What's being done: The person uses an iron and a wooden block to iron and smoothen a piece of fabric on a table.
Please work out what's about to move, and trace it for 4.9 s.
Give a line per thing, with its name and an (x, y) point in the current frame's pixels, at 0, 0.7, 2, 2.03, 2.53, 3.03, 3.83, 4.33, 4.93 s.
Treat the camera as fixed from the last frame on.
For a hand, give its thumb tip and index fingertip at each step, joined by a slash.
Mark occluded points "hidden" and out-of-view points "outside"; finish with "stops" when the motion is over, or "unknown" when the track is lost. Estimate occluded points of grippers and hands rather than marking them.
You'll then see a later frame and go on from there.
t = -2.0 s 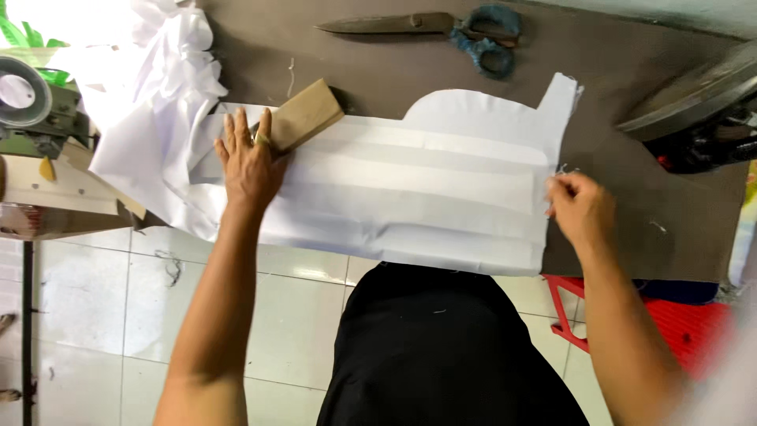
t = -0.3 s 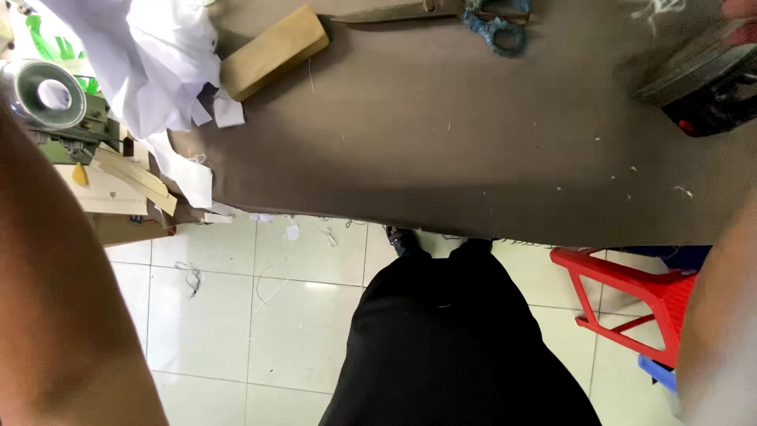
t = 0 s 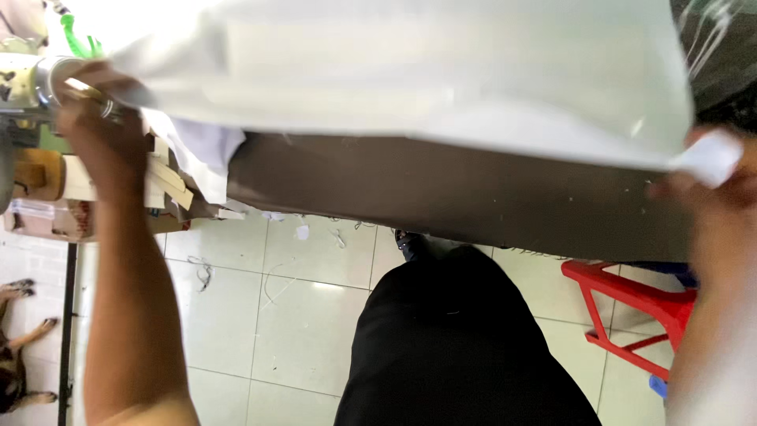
white fabric piece: (402, 77) (397, 185) (407, 204) (404, 205) (392, 206) (390, 204) (382, 204) stops
steam iron with green hose: (724, 89) (724, 89) (724, 89) (724, 89) (724, 89) (635, 125) (483, 187) (470, 186) (418, 181)
left hand: (113, 81)/(106, 67) (236, 226)/(240, 225) (348, 199)/(333, 164) (364, 204)/(352, 168) (417, 213)/(407, 176) (493, 255)/(486, 219) (393, 204)/(361, 179) (372, 182)/(337, 163) (343, 171)/(320, 155)
right hand: (680, 171)/(698, 131) (553, 278)/(552, 289) (424, 216)/(457, 182) (419, 220)/(448, 183) (678, 214)/(735, 193) unknown

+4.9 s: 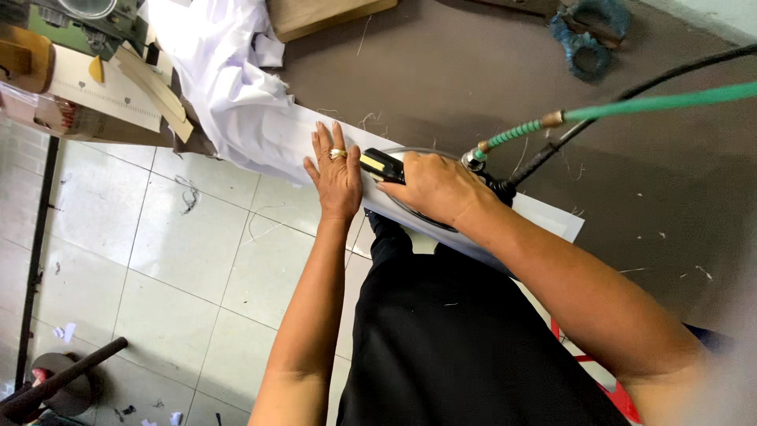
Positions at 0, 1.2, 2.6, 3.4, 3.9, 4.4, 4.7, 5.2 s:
wooden block: (325, 11) (325, 11) (405, 171) (499, 210) (547, 236) (394, 153) (375, 141) (375, 142)
steam iron with green hose: (428, 187) (454, 193) (521, 217) (600, 278) (691, 306) (564, 247) (514, 230) (481, 228)
left hand: (353, 147)/(333, 122) (370, 155)/(334, 118) (414, 207)/(453, 174) (514, 248)/(552, 210) (552, 268)/(592, 235) (413, 183)/(423, 130) (399, 163)/(393, 112) (401, 163)/(395, 111)
right hand: (381, 185)/(418, 178) (404, 190)/(436, 187) (496, 184)/(518, 208) (598, 245)/(613, 274) (691, 270)/(672, 322) (509, 245)/(539, 250) (454, 234)/(490, 234) (418, 237)/(457, 236)

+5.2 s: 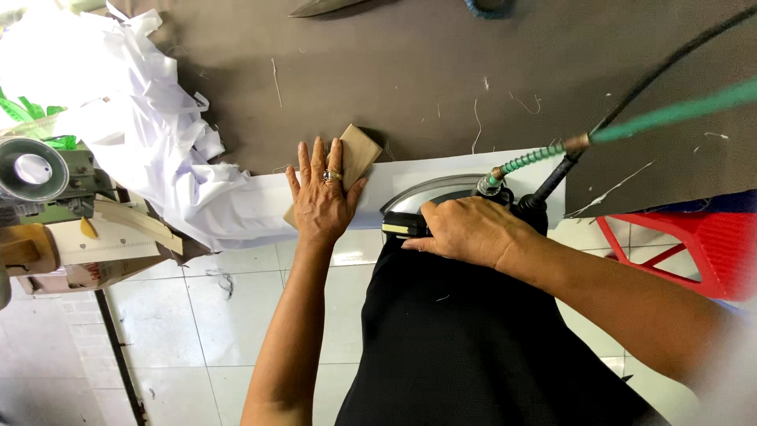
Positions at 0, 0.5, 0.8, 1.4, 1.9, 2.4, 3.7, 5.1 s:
wooden block: (335, 175) (332, 173) (330, 172) (331, 172) (332, 171) (340, 170) (542, 194) (348, 145)
steam iron with green hose: (459, 213) (451, 191) (447, 183) (446, 184) (460, 192) (526, 180) (704, 170) (449, 182)
right hand: (406, 249)/(443, 228) (393, 226)/(433, 205) (388, 212)/(430, 191) (388, 200)/(423, 185) (405, 199)/(444, 194) (499, 157)/(534, 172) (718, 120)/(740, 185) (388, 220)/(424, 194)

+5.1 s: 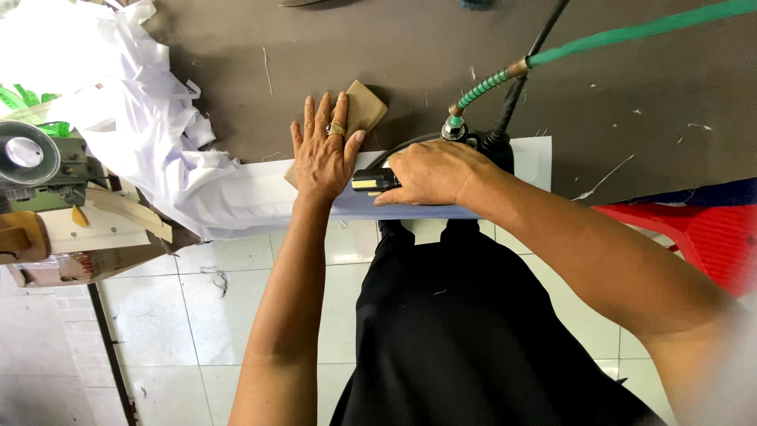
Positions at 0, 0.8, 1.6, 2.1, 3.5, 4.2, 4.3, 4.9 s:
white fabric piece: (361, 201) (361, 201) (361, 201) (361, 201) (361, 201) (377, 185) stops
wooden block: (337, 134) (336, 134) (338, 133) (400, 178) (534, 160) (298, 79) (292, 80) (292, 80)
steam iron with green hose: (435, 169) (440, 183) (502, 167) (551, 162) (668, 24) stops
left hand: (362, 133)/(342, 96) (365, 133)/(343, 95) (368, 145)/(347, 97) (434, 207)/(449, 158) (555, 189)/(576, 135) (320, 124)/(317, 84) (287, 144)/(269, 113) (249, 212)/(237, 198)
right hand: (373, 204)/(410, 180) (382, 218)/(418, 194) (472, 146)/(511, 154) (528, 145)/(569, 144) (663, 115)/(683, 107) (550, 149)/(561, 146) (545, 151)/(556, 148) (544, 148)/(557, 144)

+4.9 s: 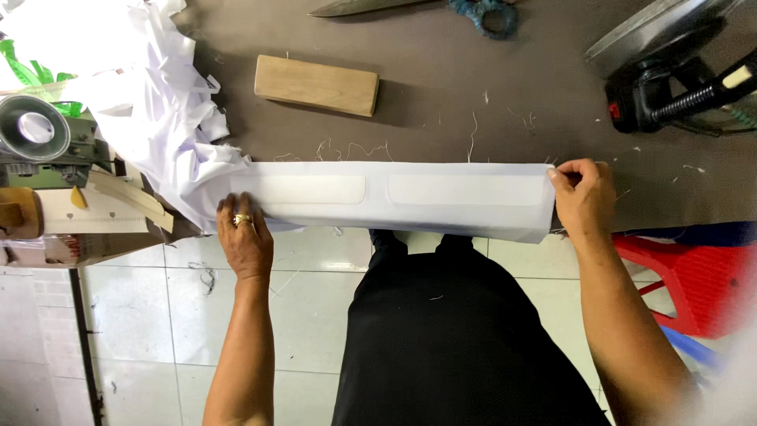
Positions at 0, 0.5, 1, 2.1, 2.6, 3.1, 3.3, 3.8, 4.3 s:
white fabric piece: (384, 198) (454, 198) (467, 202) (467, 200) (453, 193) (431, 189) (479, 194) stops
steam iron with green hose: (668, 69) (668, 69) (657, 69) (393, 190) (375, 187) (352, 177) (403, 186) (390, 179) (423, 191)
left hand: (255, 209)/(245, 194) (303, 221)/(310, 198) (332, 204)/(321, 180) (301, 154)/(290, 133) (312, 147)/(309, 141) (297, 199)/(291, 188) (325, 193)/(302, 172) (78, 158)/(79, 151) (313, 169)/(311, 163)
right hand: (547, 175)/(560, 172) (660, 175)/(667, 176) (650, 96)/(686, 79) (332, 203)/(375, 190) (315, 196)/(363, 189) (290, 190)/(335, 179) (343, 200)/(385, 190) (332, 191)/(373, 185) (363, 208)/(402, 199)

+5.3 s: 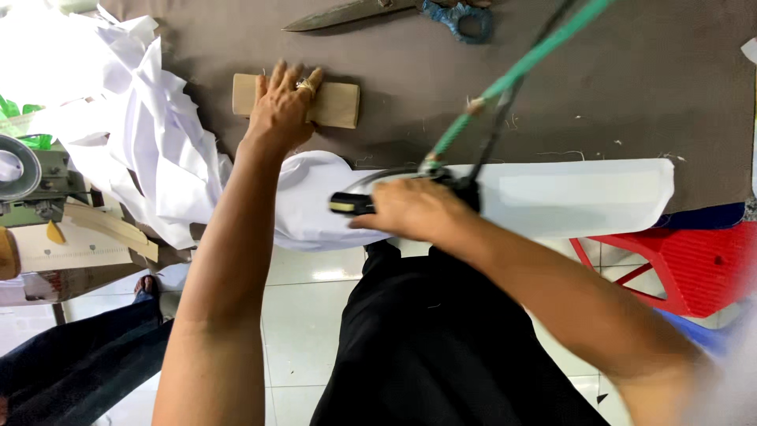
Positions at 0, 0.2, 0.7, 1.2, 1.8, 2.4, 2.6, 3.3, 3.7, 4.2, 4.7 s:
white fabric piece: (491, 201) (491, 201) (491, 201) (491, 201) (491, 201) (491, 201) (491, 201) (446, 205) (413, 202) stops
wooden block: (296, 101) (308, 103) (394, 208) (420, 206) (322, 114) (311, 109) stops
steam iron with green hose: (405, 201) (469, 199) (549, 202) (579, 205) (426, 206) (361, 200) (345, 202) (351, 207) (334, 197) (386, 210) (457, 202)
left hand: (299, 121)/(316, 65) (332, 140)/(318, 82) (414, 229)/(422, 188) (444, 226)/(446, 184) (344, 144)/(356, 105) (318, 224)/(293, 204) (310, 224)/(288, 206) (296, 162)/(293, 153) (255, 171)/(247, 162) (312, 210)/(282, 188) (334, 216)/(306, 188)
right hand: (346, 224)/(378, 205) (410, 218)/(446, 204) (505, 223)/(545, 217) (545, 216)/(571, 217) (364, 229)/(404, 208) (294, 214)/(339, 199) (283, 215)/(327, 198) (292, 220)/(340, 214) (276, 207)/(323, 199) (327, 219)/(371, 211) (404, 225)/(443, 213)

